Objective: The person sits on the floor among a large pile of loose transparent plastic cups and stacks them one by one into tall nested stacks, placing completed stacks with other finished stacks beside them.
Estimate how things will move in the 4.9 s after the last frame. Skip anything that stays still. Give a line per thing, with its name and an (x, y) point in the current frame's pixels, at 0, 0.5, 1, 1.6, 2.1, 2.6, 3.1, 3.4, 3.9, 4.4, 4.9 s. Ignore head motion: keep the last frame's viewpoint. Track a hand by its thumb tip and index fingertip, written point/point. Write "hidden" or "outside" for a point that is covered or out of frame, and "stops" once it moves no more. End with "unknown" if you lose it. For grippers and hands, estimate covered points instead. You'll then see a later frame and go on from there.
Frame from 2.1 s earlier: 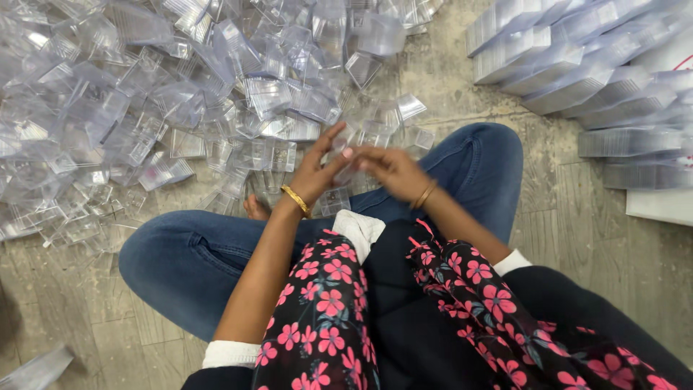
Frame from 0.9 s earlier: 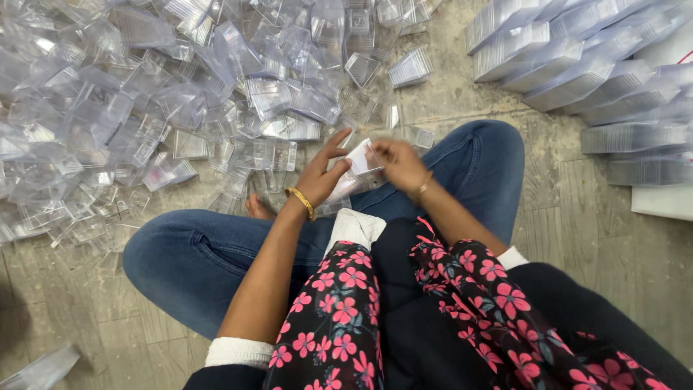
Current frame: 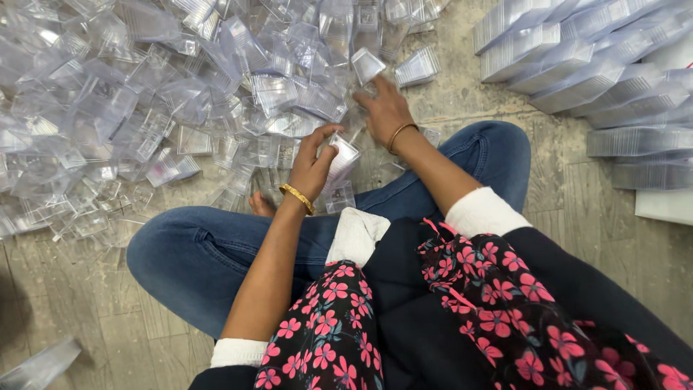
tall stack of clear plastic cups: (339, 163) (340, 144) (337, 159) (345, 162) (354, 164) (357, 169) (270, 169) (297, 169) (317, 174) (339, 168) (292, 166)
short stack of clear plastic cups: (417, 67) (417, 67) (408, 71) (410, 94) (367, 144) hidden hidden hidden hidden hidden hidden
clear plastic cup: hidden hidden hidden hidden (401, 101) (401, 101) (401, 101) (411, 96) (392, 113) (364, 150) hidden
left hand: (333, 151)/(338, 131) (327, 131)/(312, 115) (323, 130)/(325, 128) (348, 140)/(341, 121) (353, 151)/(357, 126) (361, 161)/(367, 131) (268, 137)/(275, 123) (304, 138)/(305, 132) (330, 151)/(332, 125) (345, 152)/(358, 131) (289, 136)/(290, 117)
right hand: (367, 116)/(355, 91) (361, 173)/(370, 167) (415, 74)/(424, 57) (430, 103)/(433, 85) (387, 151)/(382, 129) (393, 159)/(384, 144) (358, 204)/(350, 167) (414, 110)/(439, 82) (414, 114)/(410, 115) (383, 149)/(374, 151) (380, 179)/(378, 150)

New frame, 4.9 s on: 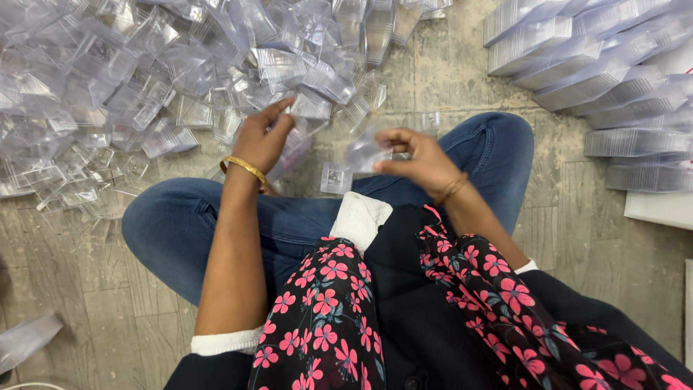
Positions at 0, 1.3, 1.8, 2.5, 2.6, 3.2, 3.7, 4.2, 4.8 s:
tall stack of clear plastic cups: (290, 149) (307, 146) (226, 106) (269, 137) (297, 143) (298, 127) (312, 147) (326, 153) (336, 154)
short stack of clear plastic cups: (329, 82) (329, 82) (339, 81) (378, 64) stops
short stack of clear plastic cups: (309, 104) hidden (310, 100) (328, 76) stops
left hand: (290, 118)/(291, 99) (302, 100)/(318, 101) (159, 84)/(190, 67) (264, 92)/(268, 92) (303, 104)/(308, 93) (296, 97)/(311, 72) (323, 124)/(330, 101) (338, 131)/(351, 114) (348, 165)/(361, 115)
right hand: (379, 167)/(378, 139) (358, 142)/(352, 129) (293, 169)/(274, 144) (374, 116)/(368, 109) (381, 99)/(373, 95) (367, 95)/(365, 95) (378, 115)/(374, 114) (378, 124)/(365, 129) (384, 166)/(374, 126)

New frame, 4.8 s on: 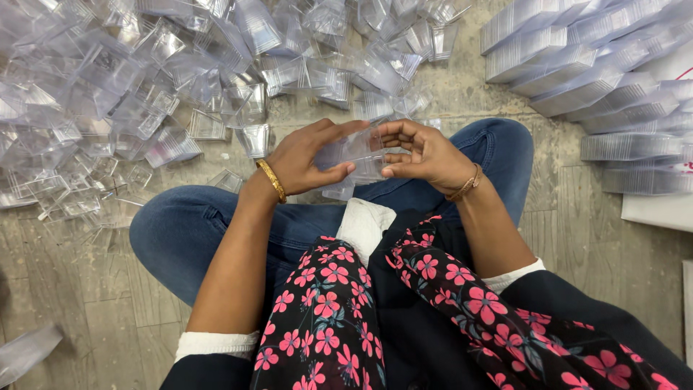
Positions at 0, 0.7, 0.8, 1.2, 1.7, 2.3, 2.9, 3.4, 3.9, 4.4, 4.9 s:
tall stack of clear plastic cups: (338, 160) (301, 143) (302, 146) (323, 161) (317, 145) (324, 162) (315, 173) (328, 166) (335, 172) (346, 156) (350, 155)
few nested clear plastic cups: hidden hidden hidden hidden hidden hidden (367, 138) (371, 136) (375, 148) (378, 145) (387, 144)
left hand: (350, 172)/(362, 123) (308, 122)/(305, 86) (311, 127)/(310, 94) (332, 136)/(346, 116) (319, 118)/(326, 120) (339, 143)/(350, 119) (330, 142)/(343, 127) (350, 153)/(347, 125) (353, 152)/(360, 144) (360, 167)/(356, 125) (362, 170)/(357, 125)
right hand: (385, 172)/(375, 133) (357, 205)/(357, 168) (368, 183)/(371, 147) (373, 137)/(364, 132) (397, 110)/(392, 106) (366, 148)/(357, 137) (385, 163)/(378, 117) (385, 162)/(384, 107) (382, 174)/(375, 123) (383, 174)/(372, 119) (388, 173)/(388, 117)

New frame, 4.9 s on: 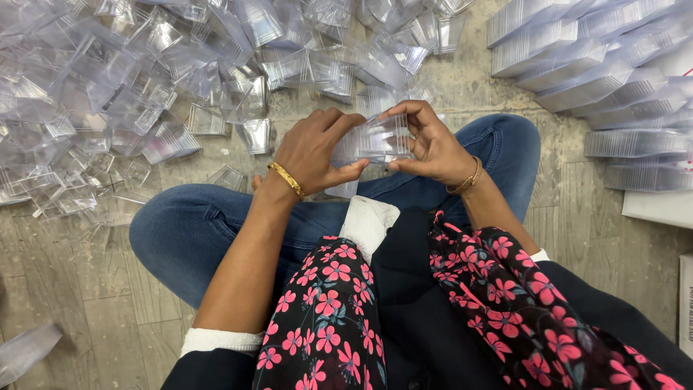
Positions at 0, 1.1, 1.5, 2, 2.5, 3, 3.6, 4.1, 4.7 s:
tall stack of clear plastic cups: (352, 149) (363, 148) (365, 149) (361, 149) (363, 148) (348, 137) (345, 125) (351, 116) (340, 114)
few nested clear plastic cups: (390, 139) (397, 140) (403, 143) (408, 142) (416, 141) (431, 140) (410, 131) hidden hidden
left hand: (365, 166)/(360, 119) (374, 167)/(371, 120) (376, 170)/(376, 124) (372, 169)/(373, 120) (371, 169)/(371, 121) (350, 161)/(344, 109) (350, 150)/(341, 101) (351, 138)/(342, 96) (340, 126)/(330, 89)
right hand: (390, 168)/(391, 111) (396, 171)/(387, 116) (405, 171)/(399, 118) (422, 168)/(421, 116) (429, 168)/(430, 114) (450, 166)/(460, 112) (412, 149)/(419, 99) (406, 159)/(416, 140) (416, 96)/(428, 84)

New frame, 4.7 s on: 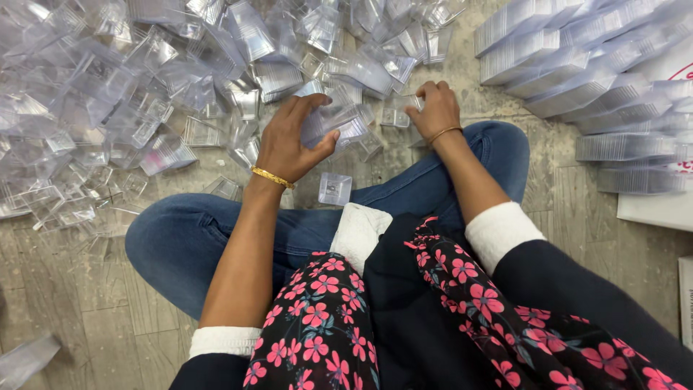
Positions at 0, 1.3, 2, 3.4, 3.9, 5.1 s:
tall stack of clear plastic cups: (334, 125) (342, 141) (289, 123) (337, 163) (341, 156) (333, 148)
short stack of clear plastic cups: (368, 74) (368, 74) (378, 85) (372, 128) hidden hidden
left hand: (334, 136)/(323, 100) (349, 132)/(346, 97) (245, 85)/(276, 80) (343, 135)/(347, 120) (337, 123)/(350, 113) (314, 107)/(333, 93)
right hand: (409, 105)/(421, 93) (386, 118)/(378, 108) (382, 106)/(391, 70) (398, 139)/(386, 124) (385, 119)/(378, 120) (345, 184)/(337, 149)

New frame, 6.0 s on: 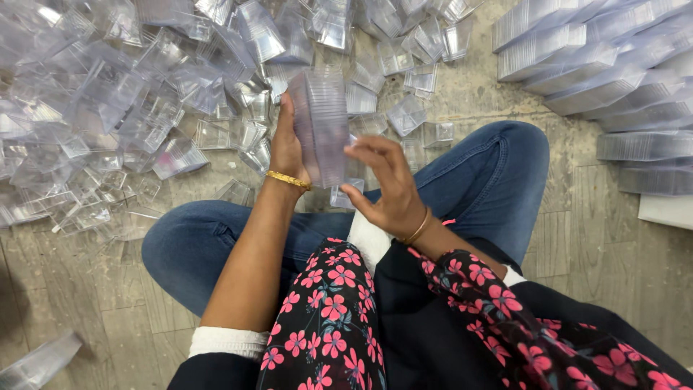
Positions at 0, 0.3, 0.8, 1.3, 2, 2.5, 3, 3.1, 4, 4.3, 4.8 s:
tall stack of clear plastic cups: (321, 128) (335, 142) (337, 134) (345, 140) (356, 154) (346, 152) (309, 127) (308, 126) (340, 151) (341, 156) (333, 146)
clear plastic cup: (406, 115) (406, 115) (406, 115) (406, 115) (406, 115) (406, 115) (406, 115) (406, 115) (404, 92) (401, 100) (401, 100)
left hand: (282, 95)/(316, 84) (308, 103)/(333, 91) (300, 102)/(298, 68) (344, 119)/(326, 86) (347, 131)/(360, 105) (329, 119)/(351, 100) (274, 92)/(296, 67) (273, 89)/(304, 69) (323, 105)/(342, 99) (328, 109)/(346, 106) (314, 100)/(329, 94)
right hand: (342, 191)/(348, 149) (326, 210)/(337, 110) (330, 178)/(361, 110) (352, 176)/(365, 123) (390, 147)/(389, 116) (440, 131)/(432, 126) (354, 195)/(347, 191) (353, 209)/(344, 202) (434, 60)/(434, 56) (428, 41)/(423, 36) (424, 101)/(411, 90)

